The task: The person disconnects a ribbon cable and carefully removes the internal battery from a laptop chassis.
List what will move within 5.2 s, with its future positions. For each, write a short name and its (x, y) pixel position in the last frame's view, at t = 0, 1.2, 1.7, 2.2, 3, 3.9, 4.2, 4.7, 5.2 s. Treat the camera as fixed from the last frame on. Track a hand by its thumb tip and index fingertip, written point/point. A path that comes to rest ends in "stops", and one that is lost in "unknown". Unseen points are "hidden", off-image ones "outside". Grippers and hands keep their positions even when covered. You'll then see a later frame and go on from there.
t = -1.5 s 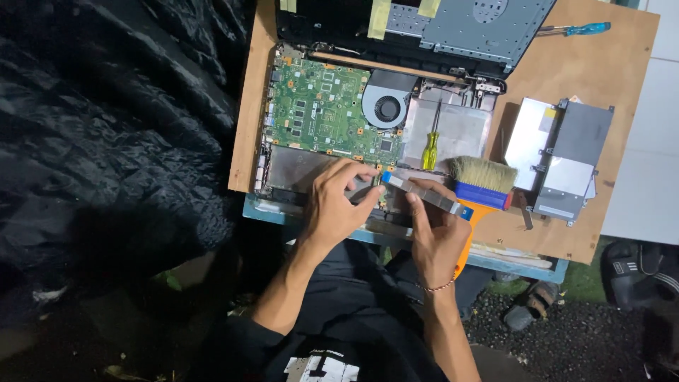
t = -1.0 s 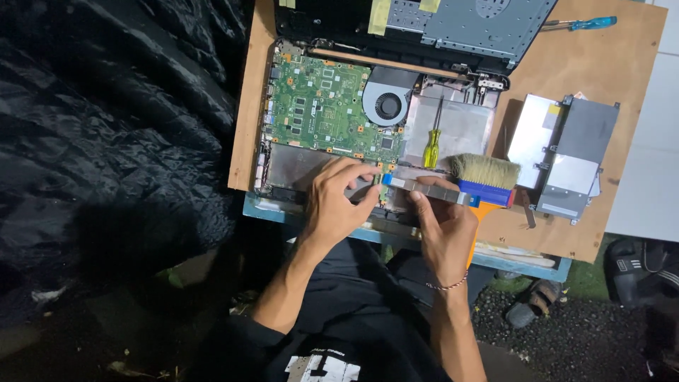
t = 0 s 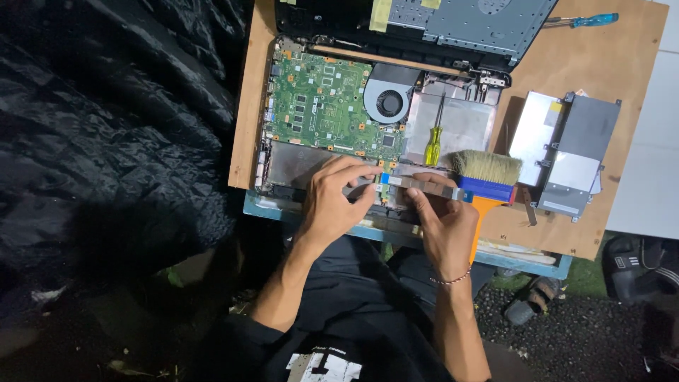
orange-handled paintbrush: (485, 192) (485, 192) (485, 192) (485, 192) (485, 192) (485, 192) (485, 192) (546, 185) (587, 144)
left hand: (370, 184)/(381, 171) (377, 176)/(379, 170) (377, 176)/(378, 169) (374, 178)/(378, 171) (377, 179)/(380, 172) (374, 178)/(377, 177) (375, 179)/(378, 178) (382, 177)/(381, 176) (385, 179)/(383, 176)
right hand: (415, 192)/(422, 180) (407, 183)/(414, 176) (408, 185)/(414, 178) (405, 184)/(415, 177) (407, 184)/(417, 177) (454, 208)/(491, 195) (461, 224)/(495, 217) (530, 212)/(552, 215) (571, 169)/(590, 172)

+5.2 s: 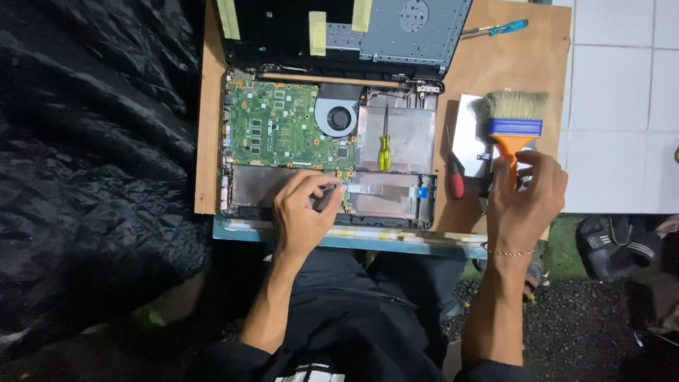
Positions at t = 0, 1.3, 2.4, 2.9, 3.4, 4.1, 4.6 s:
flat ribbon cable with blue ends: (386, 190) (410, 193) (403, 192) stops
flat black and silver laptop battery: (526, 151) (526, 151) (526, 151) (526, 151) (526, 151) (498, 150) (495, 141)
left hand: (341, 186)/(339, 184) (408, 196)/(412, 185) (401, 194)/(409, 179) (404, 195)/(407, 183) (403, 197)/(404, 183) stops
right hand: (505, 158)/(520, 158) (457, 190)/(440, 173) (457, 193)/(457, 186) (483, 167)/(562, 147) (458, 160)/(554, 132) (444, 153)/(564, 111) (442, 148)/(557, 108)

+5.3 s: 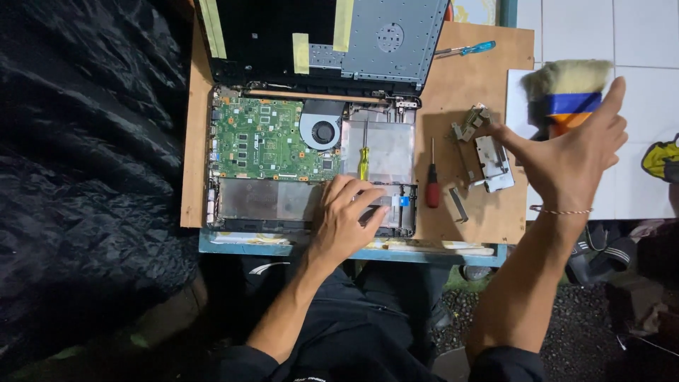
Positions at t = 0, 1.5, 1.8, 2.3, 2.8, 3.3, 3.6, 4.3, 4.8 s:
orange-handled paintbrush: (573, 109) (494, 94) (515, 126) (513, 156) (491, 149) (487, 145) (486, 144) (487, 141) (488, 77)
flat black and silver laptop battery: (543, 123) hidden hidden hidden (472, 166) (467, 159) (471, 159) (480, 161) (480, 161)
silver optical drive: (524, 109) (456, 99) (472, 126) (476, 157) (450, 153) (445, 147) (444, 143) (435, 158) (435, 158)
right hand: (492, 123)/(619, 81) (441, 121)/(530, 64) (455, 147)/(552, 95) (452, 173)/(548, 129) (433, 167)/(524, 122) (430, 167)/(521, 119) (436, 159)/(525, 123) (485, 156)/(515, 137) (484, 102)/(513, 68)

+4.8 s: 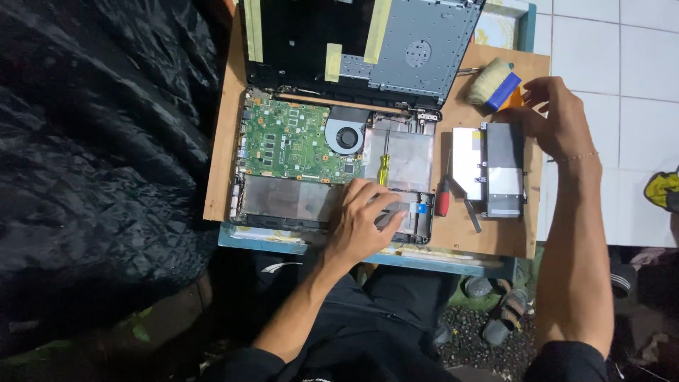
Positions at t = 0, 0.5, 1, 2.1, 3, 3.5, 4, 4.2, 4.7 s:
flat black and silver laptop battery: (505, 170) (505, 170) (499, 161) (354, 178) (332, 183) (339, 178) (339, 172) (341, 178) (339, 183)
left hand: (404, 213)/(399, 200) (400, 210)/(400, 199) (381, 196)/(391, 189) (323, 193)/(326, 169) (332, 195)/(311, 172) (312, 184)/(328, 171) (330, 176)/(331, 165) (332, 180)/(335, 153) (336, 187)/(334, 145)
right hand: (501, 119)/(530, 89) (545, 112)/(547, 99) (479, 177)/(531, 141) (350, 207)/(386, 149) (338, 238)/(360, 165) (354, 210)/(363, 181) (354, 206)/(364, 197) (355, 205)/(363, 194) (353, 204)/(362, 190)

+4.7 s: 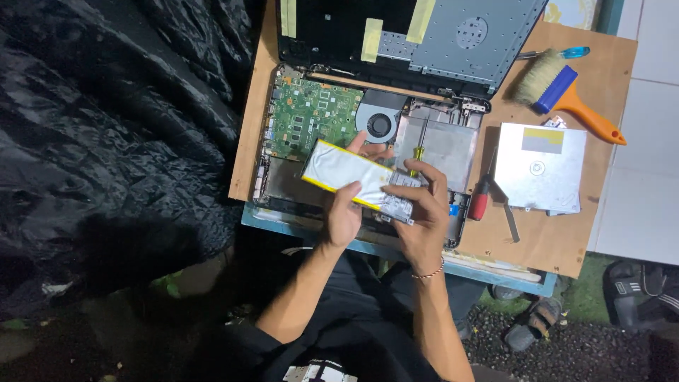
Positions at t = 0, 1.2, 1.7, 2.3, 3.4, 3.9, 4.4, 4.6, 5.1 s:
flat black and silver laptop battery: (361, 181) (374, 176) (380, 178) (385, 178) (386, 176) (386, 178) (383, 179) (381, 181) (386, 183)
left hand: (360, 183)/(363, 135) (388, 194)/(385, 213) (386, 195)/(382, 215) (392, 201)/(390, 217) (384, 196)/(391, 216) (386, 199)/(388, 221) (374, 192)/(385, 214) stops
right hand: (376, 201)/(388, 188) (395, 199)/(383, 206) (404, 200)/(392, 216) (412, 207)/(398, 209) (410, 205)/(401, 222) (414, 205)/(403, 229) (436, 199)/(414, 216) (434, 199)/(410, 219) (446, 204)/(413, 216)

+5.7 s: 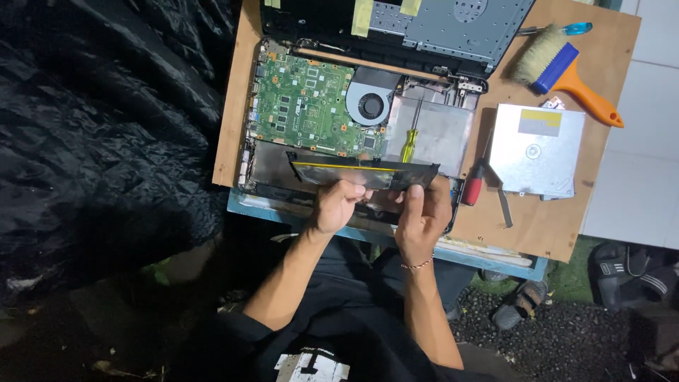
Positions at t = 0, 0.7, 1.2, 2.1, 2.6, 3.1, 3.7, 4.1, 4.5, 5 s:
flat black and silver laptop battery: (363, 174) (367, 173) (372, 155) (373, 159) (379, 172) (371, 165) (369, 168) (370, 169) (363, 171) (348, 173)
left hand: (363, 187)/(367, 189) (368, 182)/(365, 195) (368, 158)/(371, 200) (372, 178)/(375, 137) (383, 179)/(377, 160) (389, 177)/(380, 175) (387, 178)/(376, 164) (378, 171)/(371, 158) (365, 184)/(361, 166) (363, 177)/(353, 182)
right hand: (422, 186)/(410, 181) (423, 187)/(412, 180) (400, 181)/(392, 191) (415, 180)/(443, 182) (413, 179)/(419, 170) (419, 176)/(429, 159) (403, 177)/(413, 163) (402, 176)/(412, 164) (392, 172)/(402, 164) (370, 172)/(380, 165)

